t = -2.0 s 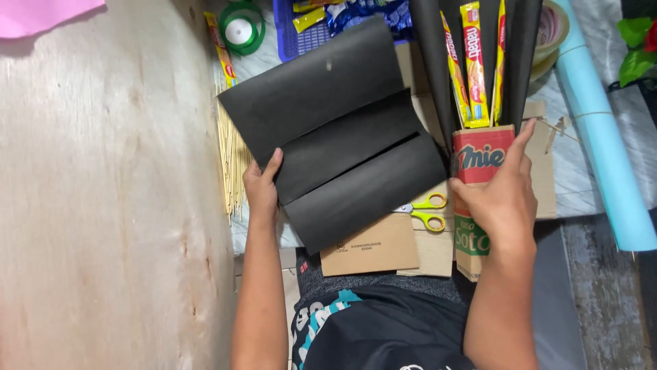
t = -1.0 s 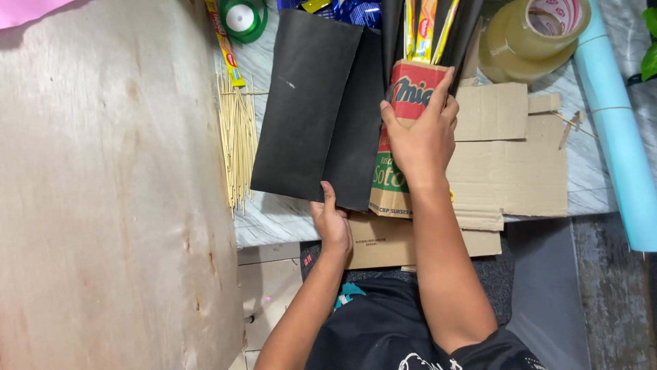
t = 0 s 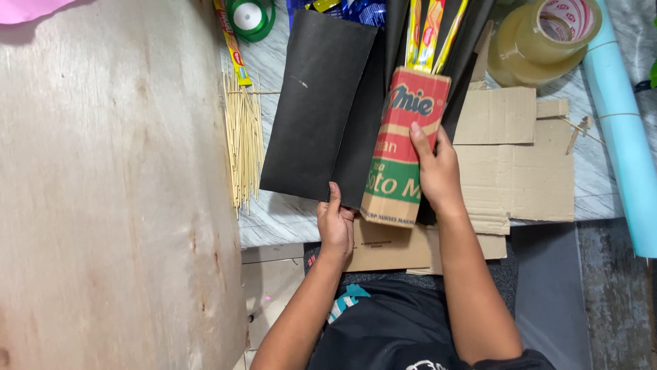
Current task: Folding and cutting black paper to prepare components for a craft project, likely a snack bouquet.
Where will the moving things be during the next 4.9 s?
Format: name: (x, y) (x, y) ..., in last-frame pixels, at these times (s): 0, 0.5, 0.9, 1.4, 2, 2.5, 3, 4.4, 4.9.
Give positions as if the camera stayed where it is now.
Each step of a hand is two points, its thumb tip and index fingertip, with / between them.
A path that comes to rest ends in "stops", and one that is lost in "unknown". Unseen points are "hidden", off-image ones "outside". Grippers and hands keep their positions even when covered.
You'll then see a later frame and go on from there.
black paper sheet: (347, 113) (343, 96) (347, 93) (345, 88) (344, 82) (350, 81) (347, 102) stops
snack bouquet in cardboard holder: (419, 88) (418, 112) (410, 116) (405, 117) (404, 119) (419, 114) (540, 79) (515, 92) (515, 92)
left hand: (330, 187)/(340, 193) (337, 174)/(352, 171) (343, 164)/(362, 158) (346, 161)/(359, 148) (348, 155)/(356, 146) (342, 153)/(355, 147) (298, 162)/(317, 164) (297, 168)/(310, 154) (295, 167)/(315, 154)
right hand: (409, 129)/(416, 117) (407, 157)/(426, 133) (397, 157)/(426, 139) (393, 156)/(423, 138) (392, 158)/(419, 140) (410, 161)/(427, 137) (533, 131)/(532, 122) (355, 164)/(375, 135) (348, 152)/(357, 131)

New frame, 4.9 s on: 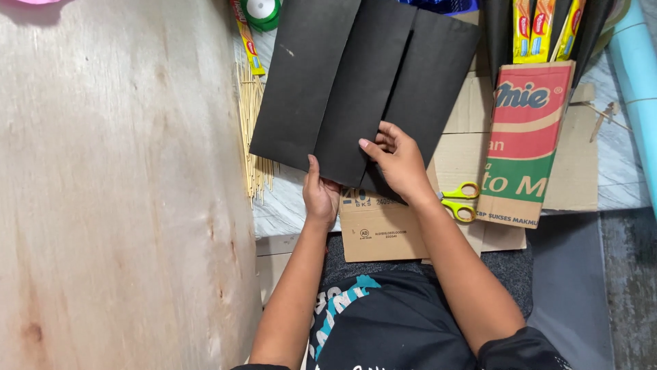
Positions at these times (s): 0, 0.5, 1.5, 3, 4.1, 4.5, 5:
black paper sheet: (364, 90) (340, 117) (334, 133) (327, 82) (321, 76) (331, 72) (396, 50)
yellow-handled scissors: (452, 202) (452, 202) (452, 202) (426, 187) (416, 157) (424, 141) (400, 125)
left hand: (309, 159)/(329, 146) (314, 147)/(338, 151) (377, 182)/(365, 167) (332, 130)/(336, 128) (343, 136)/(346, 126) (347, 118)/(341, 112) (366, 121)/(344, 59)
right hand: (363, 144)/(371, 124) (354, 179)/(331, 164) (380, 151)/(378, 144) (424, 197)/(413, 159) (418, 169)/(419, 157) (413, 149)/(397, 131) (381, 125)/(384, 108)

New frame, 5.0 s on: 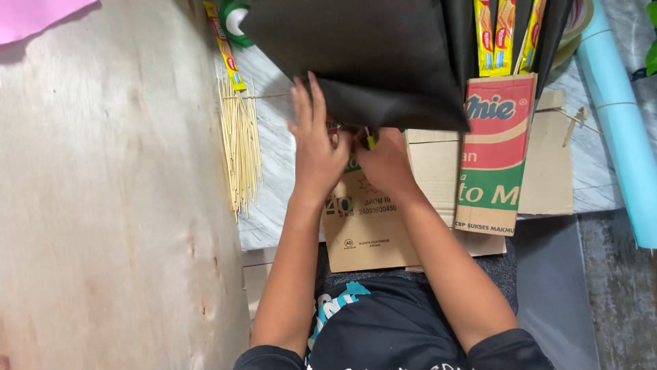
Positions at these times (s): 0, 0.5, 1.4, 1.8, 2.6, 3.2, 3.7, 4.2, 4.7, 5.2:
black paper sheet: (364, 62) (358, 53) (290, 73) (285, 56) (286, 68) (291, 76) (292, 78) (295, 74) (295, 68) (326, 67)
snack bouquet in cardboard holder: (500, 94) (500, 94) (500, 94) (500, 94) (500, 94) (508, 71) (614, 10) (596, 9) stops
yellow-handled scissors: (370, 138) (379, 135) (398, 129) (423, 112) (472, 141) (533, 100) (626, 46) (615, 42) (443, 139) (447, 164)
left hand: (340, 133)/(312, 74) (310, 128)/(281, 102) (311, 112)/(307, 107) (313, 107)/(305, 97) (310, 111)/(308, 109) (307, 121)/(313, 117) (304, 127)/(309, 123) (303, 124)/(311, 122) (311, 122)/(312, 117) (331, 130)/(342, 122)
right hand: (356, 135)/(358, 118) (355, 98)/(356, 103) (383, 133)/(392, 107) (412, 118)/(434, 98) (432, 132)/(452, 127) (481, 126)/(532, 103) (549, 58)/(615, 50) (530, 59)/(618, 38) (459, 83)/(446, 106) (460, 112)/(450, 110)

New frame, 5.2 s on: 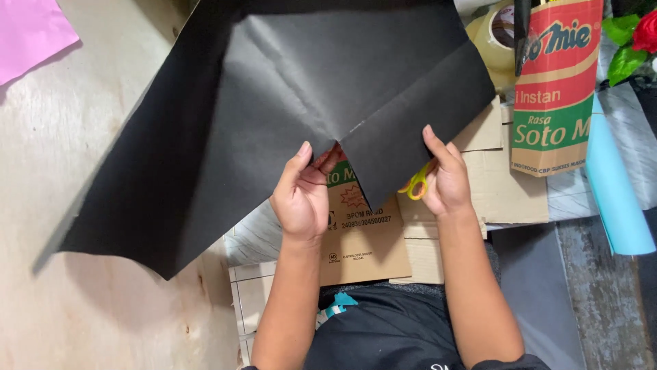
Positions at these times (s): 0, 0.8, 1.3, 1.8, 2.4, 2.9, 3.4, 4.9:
black paper sheet: (298, 92) (309, 96) (313, 107) (313, 107) (317, 104) stops
yellow-handled scissors: (419, 180) (434, 192) (371, 151) (360, 153) (365, 162) (356, 180) (356, 179) (345, 171)
left hand: (304, 152)/(314, 145) (317, 149)/(318, 149) (321, 155)/(320, 151) (303, 151)/(303, 147) (303, 152)/(302, 145) (302, 151)/(303, 144) (297, 154)/(299, 147) (298, 155)/(304, 148)
right hand: (430, 130)/(420, 128) (421, 193)/(430, 214) (365, 153)/(357, 138) (360, 166)/(362, 153) (378, 180)/(379, 160) (367, 201)/(357, 184) (361, 187)/(349, 196) (348, 184)/(339, 187)

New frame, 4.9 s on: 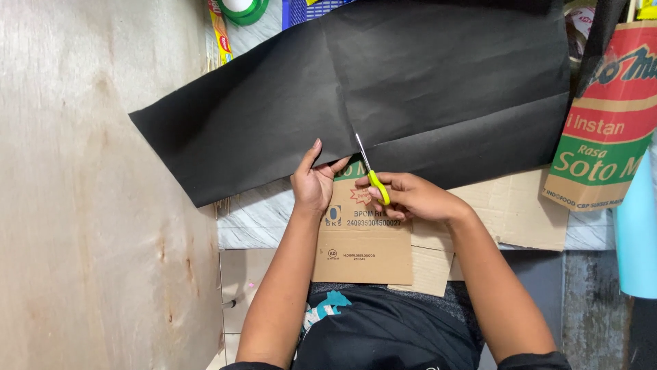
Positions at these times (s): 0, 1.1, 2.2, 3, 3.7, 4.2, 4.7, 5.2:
left hand: (318, 145)/(326, 138) (317, 147)/(327, 140) (317, 146)/(325, 140) (343, 141)/(322, 141) (345, 145)/(324, 141) stops

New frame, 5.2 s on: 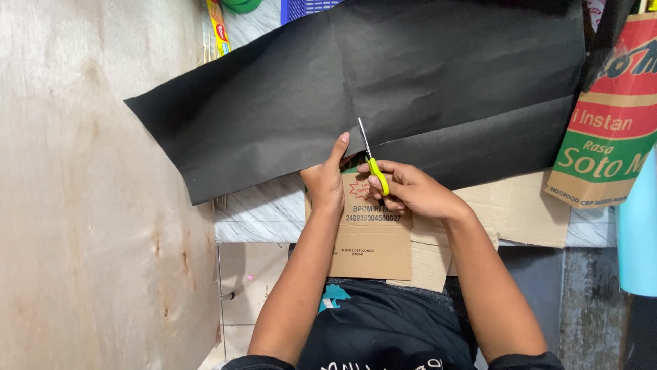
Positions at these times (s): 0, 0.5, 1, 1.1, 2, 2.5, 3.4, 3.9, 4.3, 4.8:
yellow-handled scissors: (372, 158) (372, 153) (371, 155) (371, 155) (373, 150) (371, 147) (371, 142) stops
left hand: (348, 141)/(328, 134) (348, 139)/(329, 135) (347, 138)/(329, 134) (347, 139)/(329, 134) (350, 140)/(331, 135) (350, 141)/(332, 136) (352, 143)/(332, 137) (350, 161)/(334, 143) (323, 155)/(328, 122) (325, 158)/(331, 123)
right hand: (373, 178)/(361, 175) (373, 167)/(361, 171) (373, 175)/(362, 170) (372, 173)/(362, 170) (373, 169)/(363, 167) (371, 166)/(362, 167) stops

